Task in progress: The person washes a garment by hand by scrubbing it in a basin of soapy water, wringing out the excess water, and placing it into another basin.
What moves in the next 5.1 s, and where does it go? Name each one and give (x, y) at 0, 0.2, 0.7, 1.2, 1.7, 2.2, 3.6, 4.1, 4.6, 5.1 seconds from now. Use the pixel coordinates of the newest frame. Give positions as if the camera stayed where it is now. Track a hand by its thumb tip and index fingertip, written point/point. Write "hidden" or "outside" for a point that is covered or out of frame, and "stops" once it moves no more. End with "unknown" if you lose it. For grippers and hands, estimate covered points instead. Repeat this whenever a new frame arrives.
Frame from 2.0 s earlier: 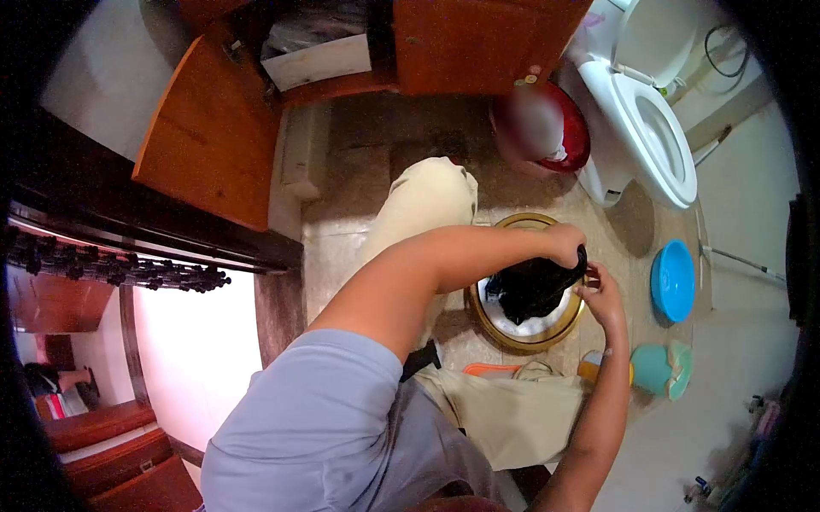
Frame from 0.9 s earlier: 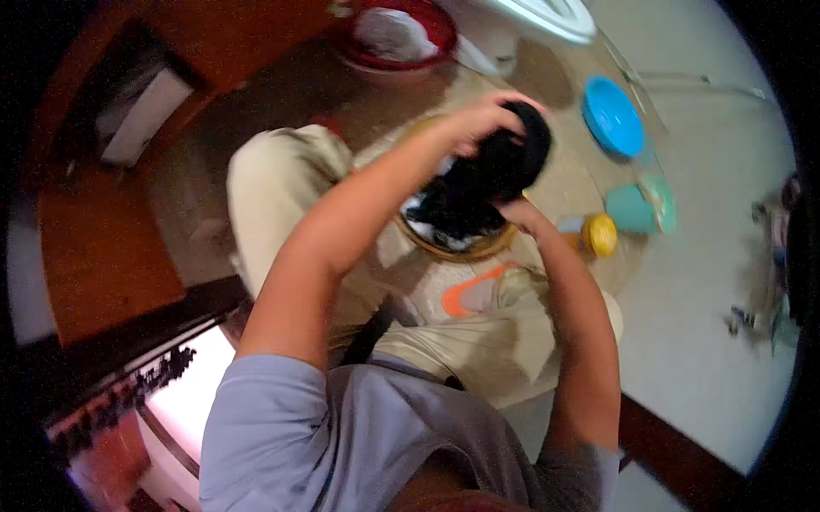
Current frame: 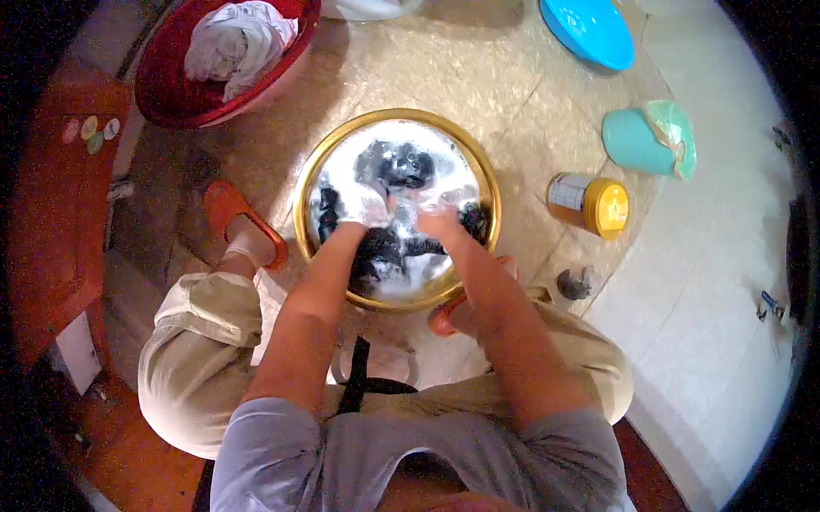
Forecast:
black garment: (395, 224) (393, 219) (404, 229) (395, 238) (397, 237) (399, 246) (398, 229) (399, 221) (403, 242) (405, 231)
left hand: (390, 199)/(378, 184) (361, 156)/(378, 157) (385, 193)/(364, 183) (374, 188)/(373, 187) (374, 198)/(383, 194) (388, 211)/(382, 199) (364, 165)/(382, 165) (383, 199)/(383, 183) (363, 161)/(376, 163) (386, 199)/(386, 185)
right hand: (408, 218)/(409, 201) (400, 220)/(399, 207) (434, 202)/(447, 171) (411, 202)/(414, 178) (410, 209)/(414, 191) (408, 204)/(409, 190) (386, 238)/(375, 220) (422, 215)/(416, 184) (395, 212)/(392, 206) (427, 197)/(424, 178)

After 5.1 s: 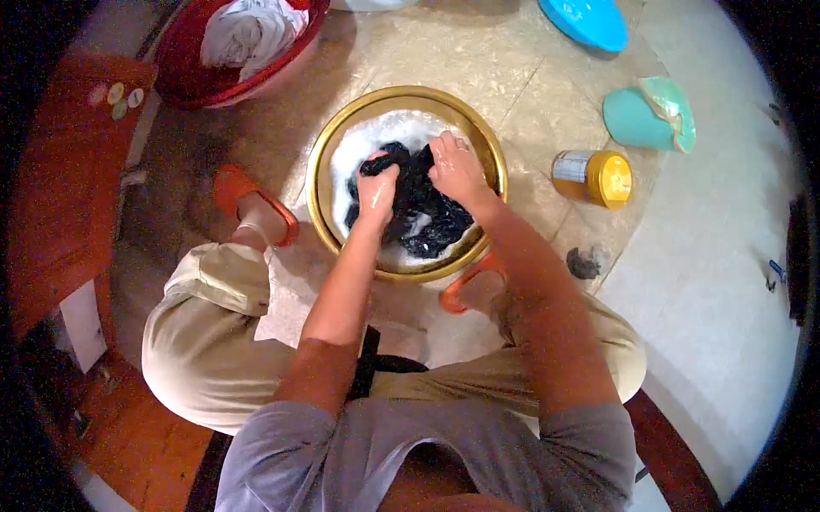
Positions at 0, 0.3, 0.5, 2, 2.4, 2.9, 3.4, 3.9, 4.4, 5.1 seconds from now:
black garment: (414, 198) (410, 202) (413, 216) (445, 223) (417, 213) (411, 199) (414, 194) (410, 196) (414, 180) (417, 222)
left hand: (395, 167)/(394, 154) (394, 193)/(398, 161) (390, 156)/(393, 157) (430, 240)/(428, 194) (369, 187)/(370, 174) (383, 179)/(381, 151) (378, 154)/(391, 143) (386, 174)/(382, 146) (380, 144)/(393, 134) (387, 163)/(380, 148)
right hand: (435, 166)/(431, 147) (425, 200)/(414, 164) (415, 172)/(412, 163) (465, 206)/(451, 187) (465, 207)/(467, 198) (404, 186)/(411, 155) (377, 228)/(381, 212) (425, 177)/(414, 144) (382, 212)/(373, 198) (416, 171)/(415, 165)

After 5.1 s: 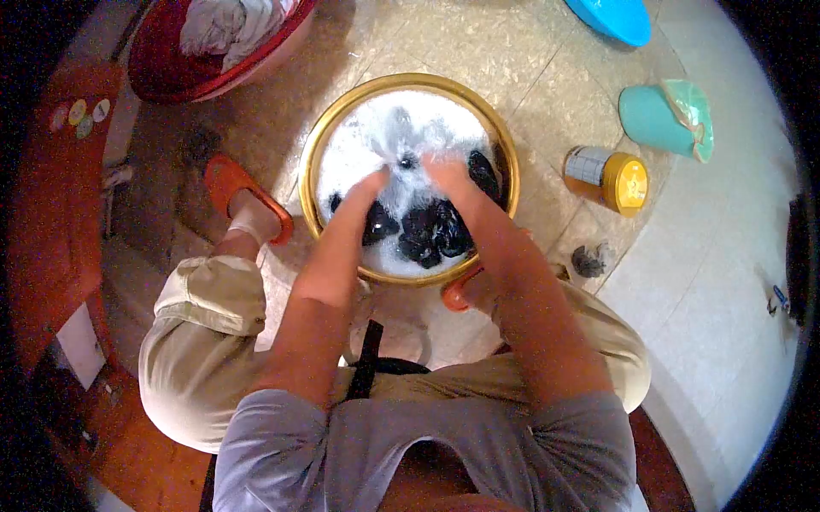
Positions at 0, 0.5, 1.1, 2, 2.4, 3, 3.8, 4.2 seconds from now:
black garment: (420, 218) (418, 208) (417, 208) (416, 208) (417, 198) (449, 279) (510, 282) (450, 280)
left hand: (388, 154)/(381, 137) (394, 158)/(393, 147) (396, 145)/(395, 142) (407, 183)/(401, 153) (406, 174)/(401, 151) (477, 278)/(450, 163) (396, 201)/(411, 161) (371, 270)/(413, 219)
right hand: (420, 164)/(418, 156) (395, 187)/(404, 170) (415, 159)/(412, 152) (434, 171)/(424, 152) (434, 151)/(432, 133) (455, 285)/(454, 241) (673, 378)/(682, 348) (609, 298)/(554, 187)

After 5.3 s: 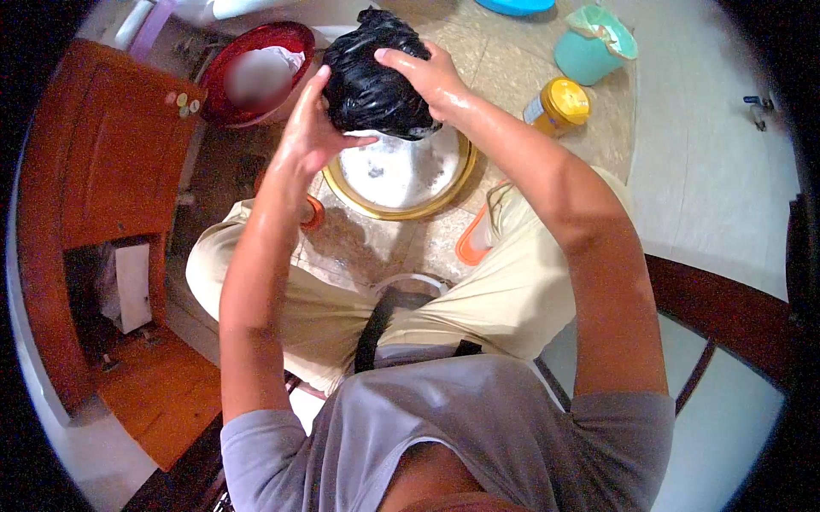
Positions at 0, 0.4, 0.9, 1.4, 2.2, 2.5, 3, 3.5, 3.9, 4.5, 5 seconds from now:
black garment: (379, 81) (380, 88) (369, 89) (358, 68) (384, 80) (373, 84) (362, 93) (362, 87) (359, 92) (360, 84) (355, 104)
left hand: (331, 69)/(355, 70) (343, 68)/(378, 65) (332, 71)/(370, 65) (336, 102)/(349, 111) (303, 70)/(366, 64) (324, 63)/(351, 59) (316, 78)/(349, 62) (304, 61)/(340, 60) (313, 63)/(334, 59) (302, 51)/(339, 46) (297, 63)/(325, 52)
right hand: (378, 56)/(382, 49) (366, 53)/(363, 63) (355, 48)/(349, 58) (366, 11)/(348, 20) (393, 29)/(382, 37) (380, 38)/(360, 58) (372, 47)/(354, 63) (363, 47)/(360, 50) (360, 43)/(344, 63) (359, 31)/(352, 32) (345, 31)/(326, 47)

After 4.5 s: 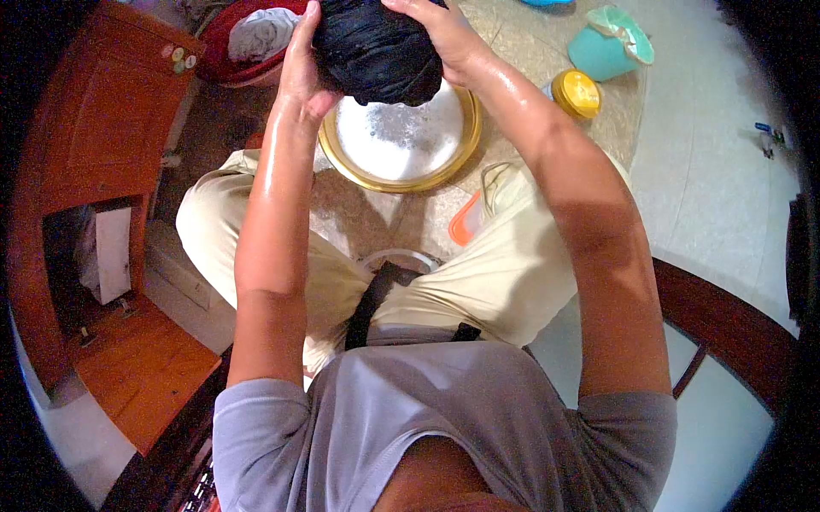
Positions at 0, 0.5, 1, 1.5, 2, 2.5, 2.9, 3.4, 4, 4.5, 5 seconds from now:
black garment: (378, 50) (371, 71) (379, 74) (383, 96) (404, 91) (389, 74) (403, 105) (398, 144) (399, 127) (404, 150) (393, 125)
left hand: (318, 8)/(358, 8) (309, 21)/(342, 12) (340, 50)/(363, 55) (344, 62)/(349, 68) (399, 81)/(376, 18) (375, 37)/(380, 18) (349, 84)/(349, 81) (395, 125)/(387, 119) (383, 106)/(391, 103) (386, 129)/(384, 119) (380, 99)/(386, 96)
right hand: outside outside/(347, 6) (377, 30)/(375, 51) (384, 60)/(409, 59) (355, 56)/(376, 45) (406, 134)/(389, 97) (439, 88)/(444, 86) (405, 124)/(407, 120) (380, 106)/(387, 96) (407, 124)/(402, 111) (379, 110)/(385, 101)

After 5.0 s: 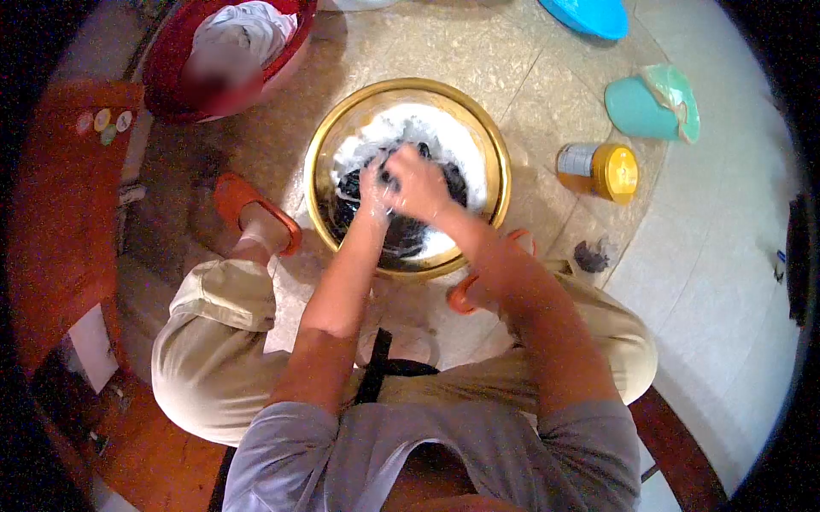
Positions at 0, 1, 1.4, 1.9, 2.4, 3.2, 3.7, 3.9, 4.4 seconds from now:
black garment: (401, 202) (402, 198) (402, 186) (406, 195) (418, 192) (398, 194) (407, 180) (408, 199) (413, 210)
left hand: (385, 157)/(392, 152) (375, 160)/(386, 153) (381, 176)/(386, 143) (383, 166)/(386, 123) (423, 166)/(428, 150) (378, 173)/(390, 135) (380, 134)/(393, 124) (378, 156)/(391, 150) (390, 165)/(382, 148)
right hand: (386, 188)/(394, 173) (379, 195)/(386, 176) (421, 177)/(415, 147) (418, 161)/(401, 146) (432, 194)/(417, 148) (410, 196)/(408, 155) (388, 218)/(389, 200) (395, 171)/(404, 157) (415, 180)/(408, 158)

